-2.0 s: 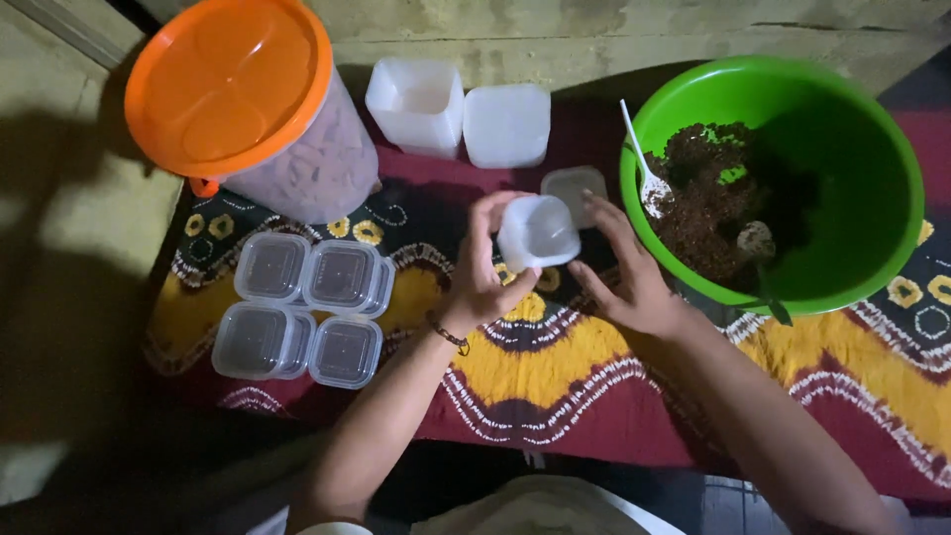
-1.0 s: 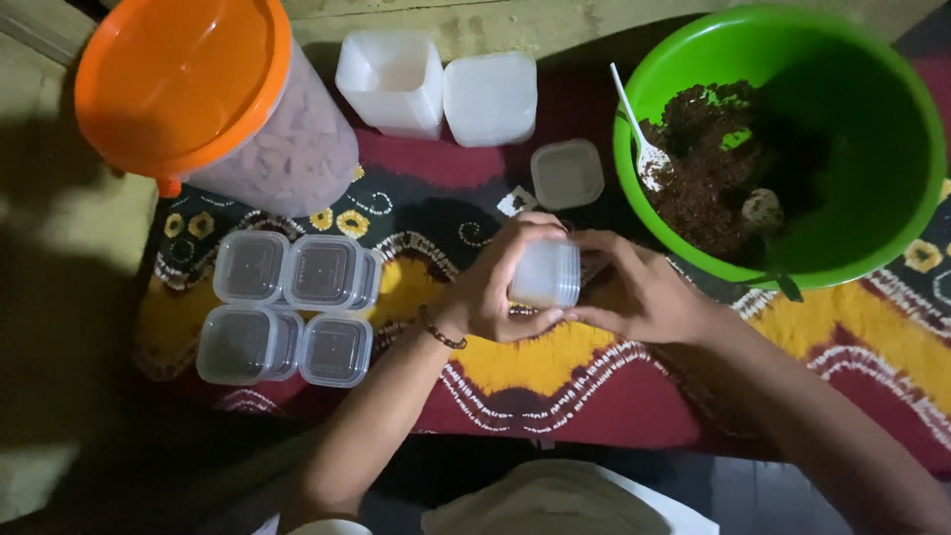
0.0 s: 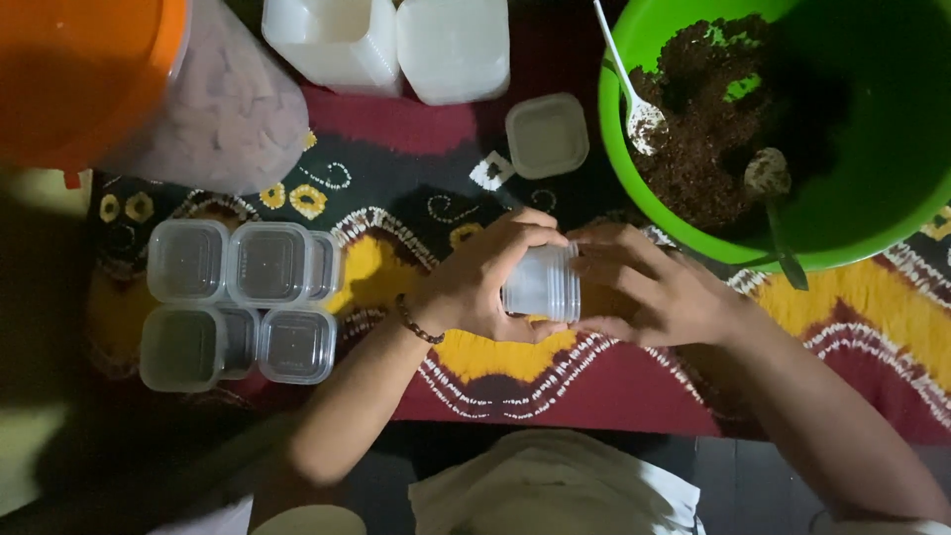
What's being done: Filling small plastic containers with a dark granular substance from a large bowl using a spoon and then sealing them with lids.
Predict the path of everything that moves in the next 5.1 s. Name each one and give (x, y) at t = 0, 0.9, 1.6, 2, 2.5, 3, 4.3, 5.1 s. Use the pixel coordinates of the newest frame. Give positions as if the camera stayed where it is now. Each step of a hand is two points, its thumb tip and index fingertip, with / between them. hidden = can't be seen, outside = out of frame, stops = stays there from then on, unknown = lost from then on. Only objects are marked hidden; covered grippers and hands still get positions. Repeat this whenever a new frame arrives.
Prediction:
stack of small translucent plastic containers: (541, 282) (543, 286) (540, 286) (543, 285) (543, 287) (542, 288) (535, 286) (516, 273)
left hand: (561, 331)/(566, 245) (564, 332)/(573, 247) (558, 327)/(573, 254) (564, 327)/(575, 254) (566, 324)/(580, 252) (561, 324)/(578, 251) (557, 326)/(571, 253) (548, 318)/(553, 232)
right hand: (571, 329)/(567, 271) (574, 330)/(570, 277) (588, 313)/(574, 305) (582, 329)/(570, 287) (585, 327)/(581, 291) (580, 327)/(569, 292) (574, 330)/(569, 260) (586, 319)/(596, 243)

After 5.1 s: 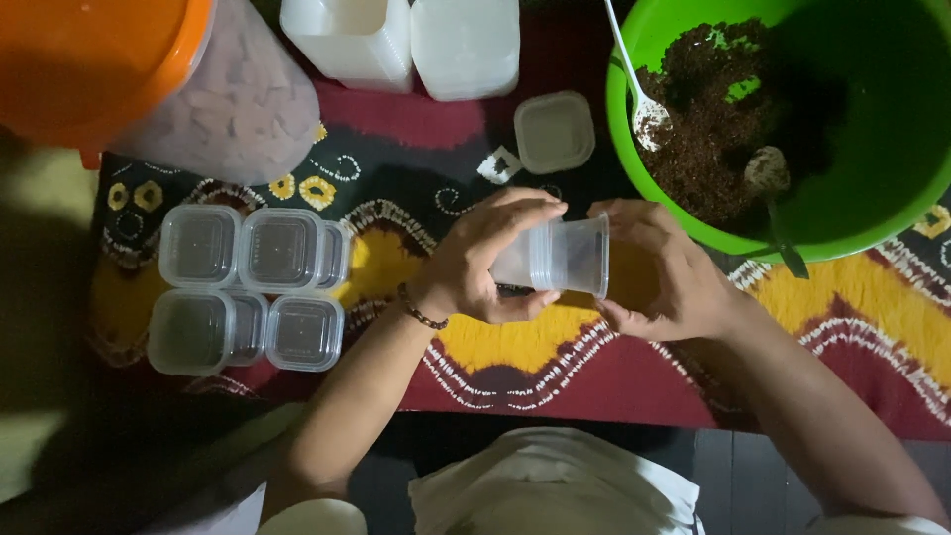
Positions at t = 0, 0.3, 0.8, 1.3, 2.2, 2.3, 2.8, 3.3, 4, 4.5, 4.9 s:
stack of small translucent plastic containers: (528, 256) (518, 237) (499, 176) (478, 160) (407, 121) (394, 119) (371, 122) stops
small clear square lid: (554, 132) (554, 132) (554, 132) (554, 132) (554, 132) (554, 132) (554, 132) (554, 132) (541, 137) (486, 134) (466, 135)
left hand: (556, 302)/(564, 217) (537, 280)/(541, 202) (500, 216)/(506, 153) (470, 198)/(479, 153) (441, 151)/(435, 135) (429, 149)/(419, 130) (405, 150)/(394, 129) (480, 156)/(480, 148) (531, 187)/(531, 174) (483, 173)/(489, 163) (462, 178)/(465, 163)
right hand: (593, 306)/(605, 230) (601, 294)/(624, 221) (594, 302)/(601, 240) (580, 309)/(577, 250) (563, 315)/(583, 263) (572, 317)/(577, 260) (573, 317)/(578, 262) (576, 306)/(578, 259) (565, 311)/(580, 267) (569, 311)/(595, 271) (572, 311)/(594, 269)

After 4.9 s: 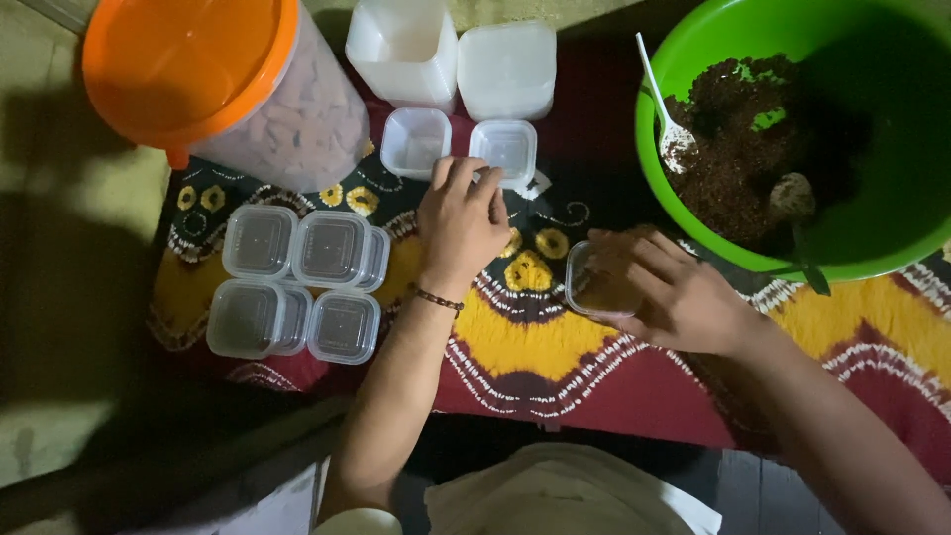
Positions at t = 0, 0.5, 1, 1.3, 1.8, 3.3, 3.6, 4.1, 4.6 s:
single small clear plastic container: (600, 279) (602, 279) (594, 276) (600, 276) (608, 281) (578, 285) (518, 299) (465, 293) (478, 294)
left hand: (497, 192)/(501, 177) (574, 258)/(578, 225) (592, 324)/(594, 244) (582, 312)/(584, 232) (610, 160)/(583, 137) (566, 336)/(571, 250) (507, 337)/(509, 257) (460, 337)/(460, 260) (504, 321)/(478, 228)
right hand: (596, 319)/(619, 279) (602, 321)/(598, 269) (603, 322)/(640, 284) (614, 364)/(629, 297) (803, 323)/(852, 268) (605, 334)/(606, 270) (521, 352)/(539, 324) (461, 353)/(471, 296) (585, 354)/(591, 312)

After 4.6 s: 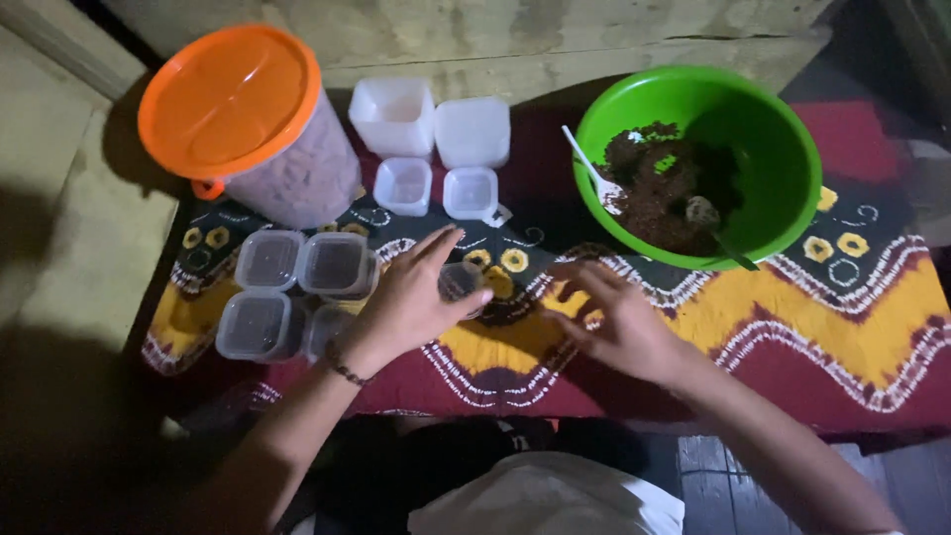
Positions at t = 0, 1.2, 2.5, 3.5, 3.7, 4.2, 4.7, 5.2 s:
large green bowl of dark granules: (697, 166) (688, 186) (628, 281) stops
white plastic spoon: (596, 177) (582, 198) (529, 320) (570, 244) (567, 226) (544, 240) (536, 275) (533, 276)
metal spoon: (716, 230) (716, 230) (659, 329) (644, 301) (640, 280) (635, 252) (630, 339) (618, 303)
left hand: (482, 299)/(460, 231) (581, 160)/(576, 161) (510, 311)/(506, 284) (568, 227)/(571, 230) (565, 215)/(571, 208) (519, 264)/(524, 236) (518, 279)/(520, 259) (500, 274)/(508, 266)
right hand: (546, 318)/(548, 285) (800, 196)/(813, 162) (684, 353)/(688, 333) (683, 307)/(681, 298) (697, 282)/(673, 255) (674, 291)/(681, 290) (694, 392)/(704, 409) (696, 278)/(717, 305)

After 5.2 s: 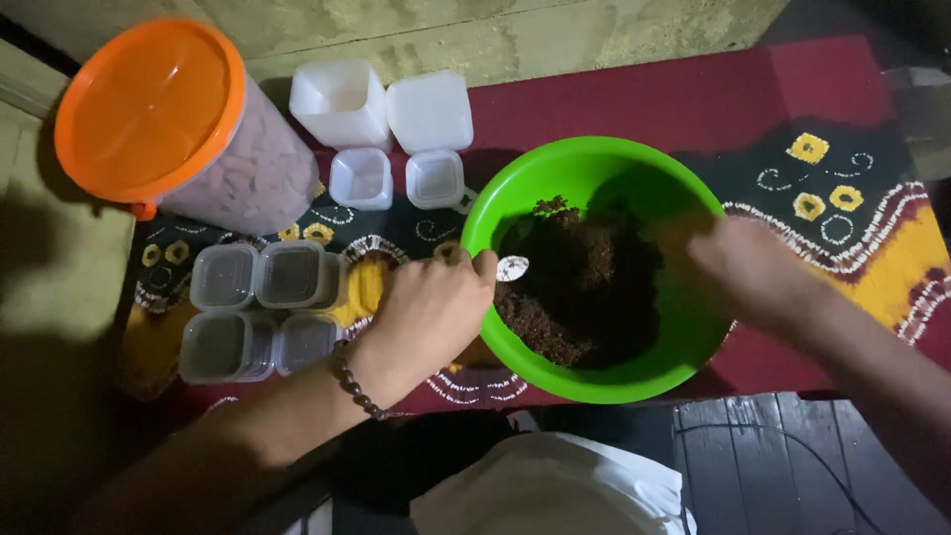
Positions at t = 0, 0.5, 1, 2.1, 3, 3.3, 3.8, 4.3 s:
white plastic spoon: (505, 269) (495, 261) (507, 290) (499, 245) (504, 246) (520, 251) (517, 237) (534, 309)
metal spoon: (602, 283) (591, 249) hidden (591, 315) (570, 283) (626, 252) hidden hidden
left hand: (466, 273)/(474, 263) (459, 279)/(463, 275) (475, 293)/(496, 267) (469, 276)/(473, 269) (470, 272)/(477, 266) (492, 265)/(509, 247) (491, 253)/(509, 231) (515, 307)/(502, 322)
right hand: (680, 254)/(704, 281) (639, 304)/(653, 302) (689, 320)/(711, 359) (665, 371)/(681, 377) (629, 322)/(643, 329) (665, 281)/(660, 271) (701, 256)/(694, 239) (715, 316)/(670, 295)

